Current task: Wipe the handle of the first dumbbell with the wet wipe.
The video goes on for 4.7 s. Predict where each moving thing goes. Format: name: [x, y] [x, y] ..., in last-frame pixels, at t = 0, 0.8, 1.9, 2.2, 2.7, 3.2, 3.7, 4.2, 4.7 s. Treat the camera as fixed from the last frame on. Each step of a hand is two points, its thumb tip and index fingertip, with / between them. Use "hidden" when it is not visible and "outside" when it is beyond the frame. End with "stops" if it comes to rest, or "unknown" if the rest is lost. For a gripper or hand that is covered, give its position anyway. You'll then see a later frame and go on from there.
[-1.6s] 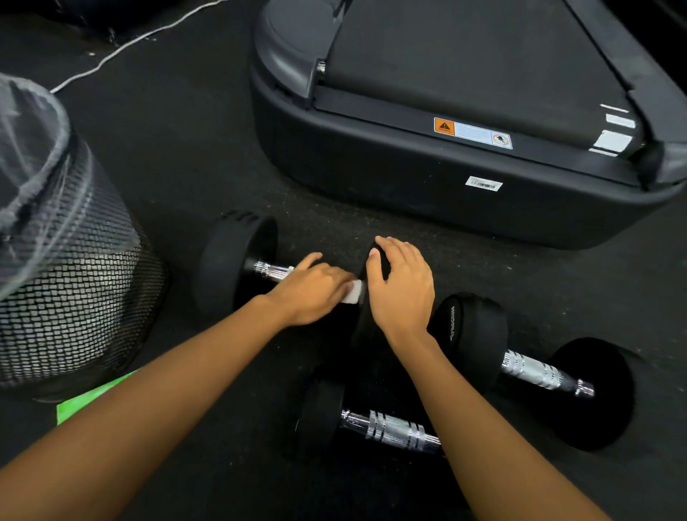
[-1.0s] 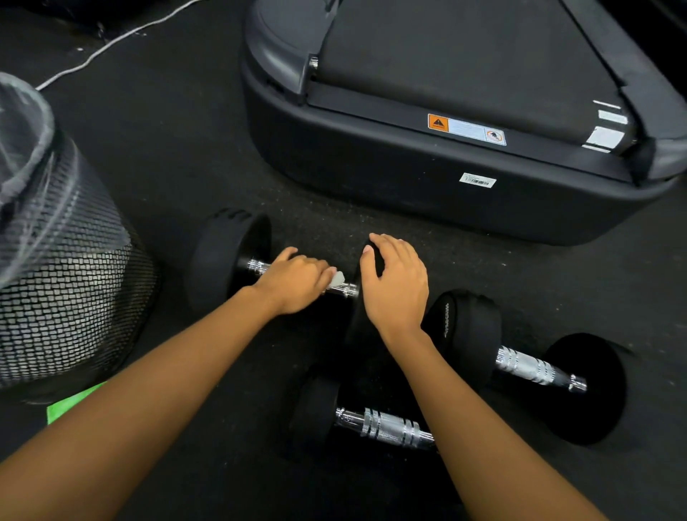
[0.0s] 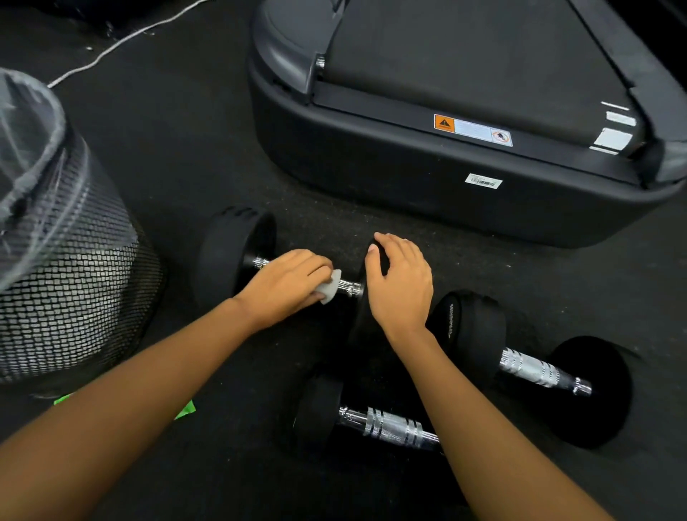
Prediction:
white wet wipe: [330, 286] [332, 284] [344, 279] [348, 287] [345, 292] [338, 291] [340, 283] [332, 287] [348, 292]
left hand: [321, 295]/[323, 279] [335, 276]/[333, 266] [342, 261]/[330, 275] [349, 274]/[345, 275] [343, 294]/[352, 272] [318, 300]/[341, 281] [341, 275]/[346, 265] [331, 292]/[340, 269] [339, 297]/[350, 270]

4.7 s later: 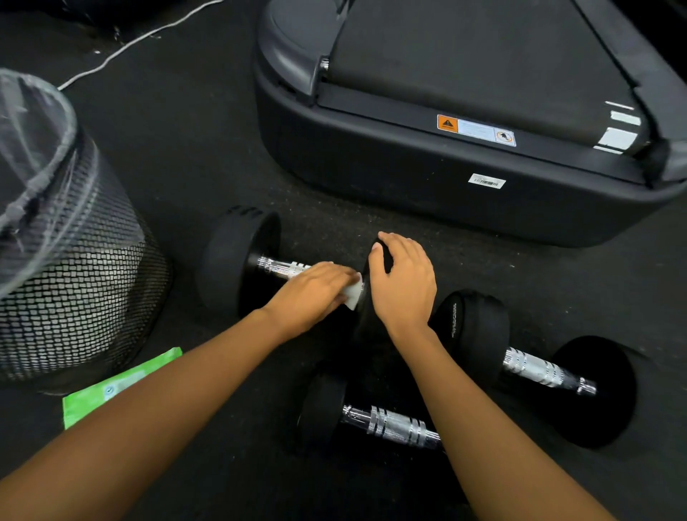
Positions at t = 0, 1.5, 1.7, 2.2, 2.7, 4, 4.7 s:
white wet wipe: [352, 291] [359, 283] [348, 291] [339, 288] [357, 282] [324, 285] [351, 280]
left hand: [342, 296]/[354, 270] [358, 272]/[349, 279] [352, 289]/[352, 272] [332, 299]/[342, 279] [354, 271]/[345, 280] [329, 284]/[329, 264] [349, 263]/[337, 271]

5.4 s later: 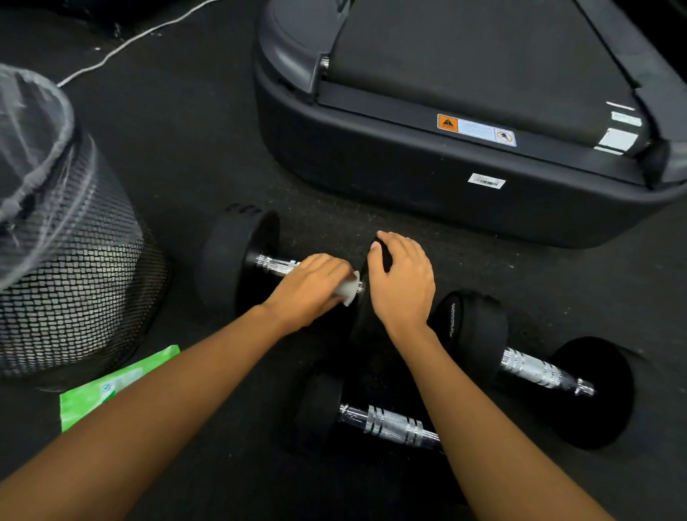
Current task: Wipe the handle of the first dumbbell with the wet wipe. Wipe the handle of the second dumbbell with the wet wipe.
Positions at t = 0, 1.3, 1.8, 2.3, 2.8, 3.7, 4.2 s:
white wet wipe: [348, 289] [330, 279] [372, 216] [503, 253] [557, 352] [493, 351] [496, 357]
left hand: [338, 301]/[346, 278] [339, 272]/[344, 252] [378, 209]/[377, 195] [491, 267]/[481, 256] [520, 295]/[528, 292] [504, 310]/[500, 293] [501, 307]/[496, 291]
right hand: [377, 243]/[379, 233] [376, 243]/[380, 231] [395, 213]/[393, 211] [515, 234]/[519, 214] [555, 345]/[565, 323] [494, 345]/[479, 332] [491, 357]/[495, 334]

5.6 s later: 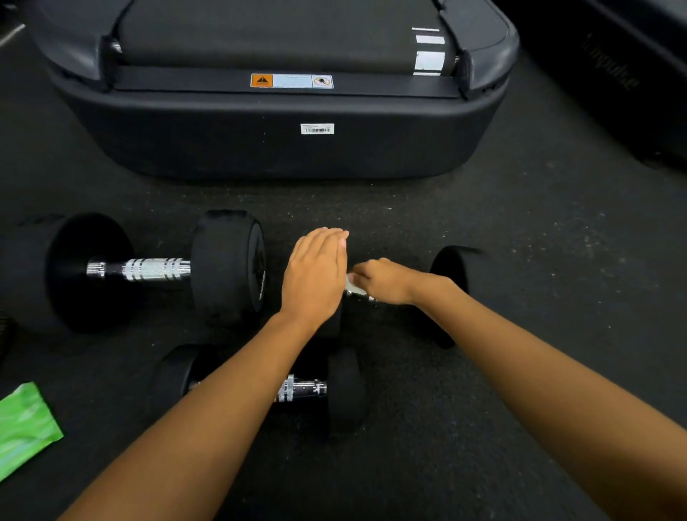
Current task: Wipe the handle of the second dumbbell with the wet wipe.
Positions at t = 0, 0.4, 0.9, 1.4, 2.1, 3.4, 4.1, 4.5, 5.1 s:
white wet wipe: [356, 285] [353, 293] [359, 287] [356, 291] [367, 286] [366, 288] [363, 289] [371, 289] [354, 291]
right hand: [347, 275]/[348, 285] [353, 305]/[352, 280] [351, 279]/[349, 277] [351, 297]/[347, 269] [362, 280]/[359, 280] [365, 289]/[353, 269] [354, 293]/[351, 275] [373, 302]/[372, 283] [354, 301]/[356, 282]

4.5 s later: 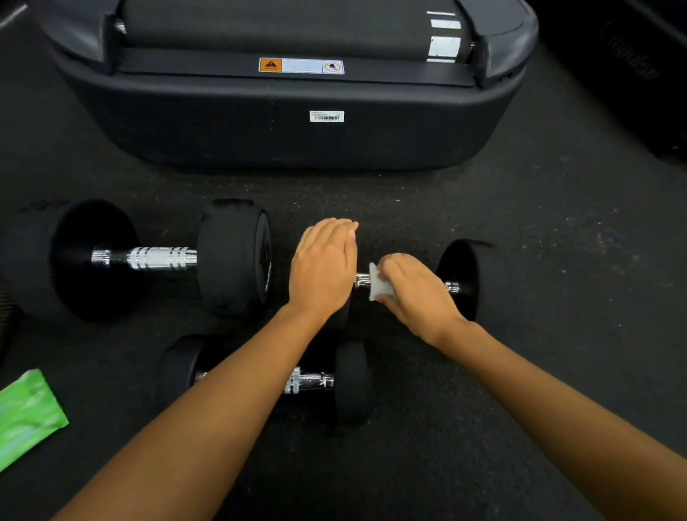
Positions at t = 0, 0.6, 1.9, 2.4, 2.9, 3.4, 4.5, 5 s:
white wet wipe: [379, 283] [362, 284] [382, 279] [375, 279] [365, 281] [368, 282] stops
right hand: [381, 296]/[381, 276] [361, 295]/[364, 275] [377, 267]/[371, 267] [369, 267]/[362, 263] [359, 269]/[357, 273] [379, 299]/[369, 281] [375, 285]/[368, 265] [372, 283]/[365, 266]

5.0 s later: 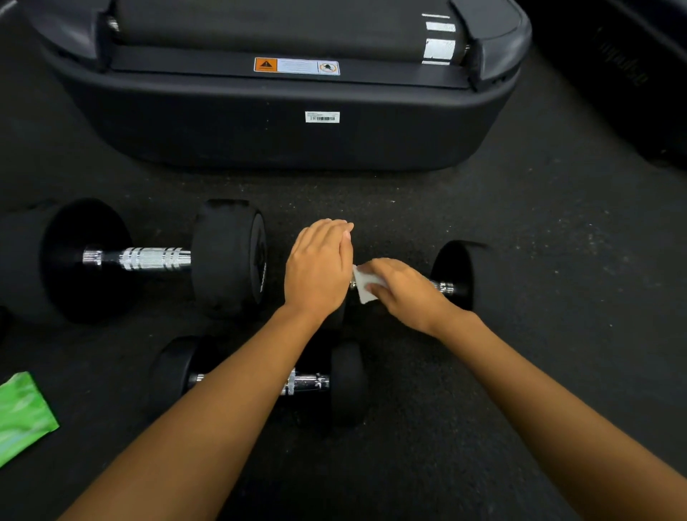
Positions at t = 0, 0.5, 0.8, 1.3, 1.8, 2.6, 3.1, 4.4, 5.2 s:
white wet wipe: [367, 285] [367, 286] [358, 284] [385, 287] [361, 280] [382, 285] [413, 292] [426, 281] [438, 293]
left hand: [345, 232]/[346, 225] [343, 234]/[345, 225] [345, 232]/[346, 224] [343, 232]/[345, 223] [343, 235]/[346, 226] [348, 230]/[349, 222] [401, 296]/[416, 255] [420, 266]/[406, 278] [441, 296]/[440, 274]
right hand: [367, 284]/[360, 267] [364, 290]/[359, 268] [366, 301]/[362, 284] [382, 284]/[376, 263] [358, 268]/[358, 275] [396, 308]/[391, 284] [449, 271]/[436, 255] [475, 254]/[468, 239] [476, 256]/[469, 240]

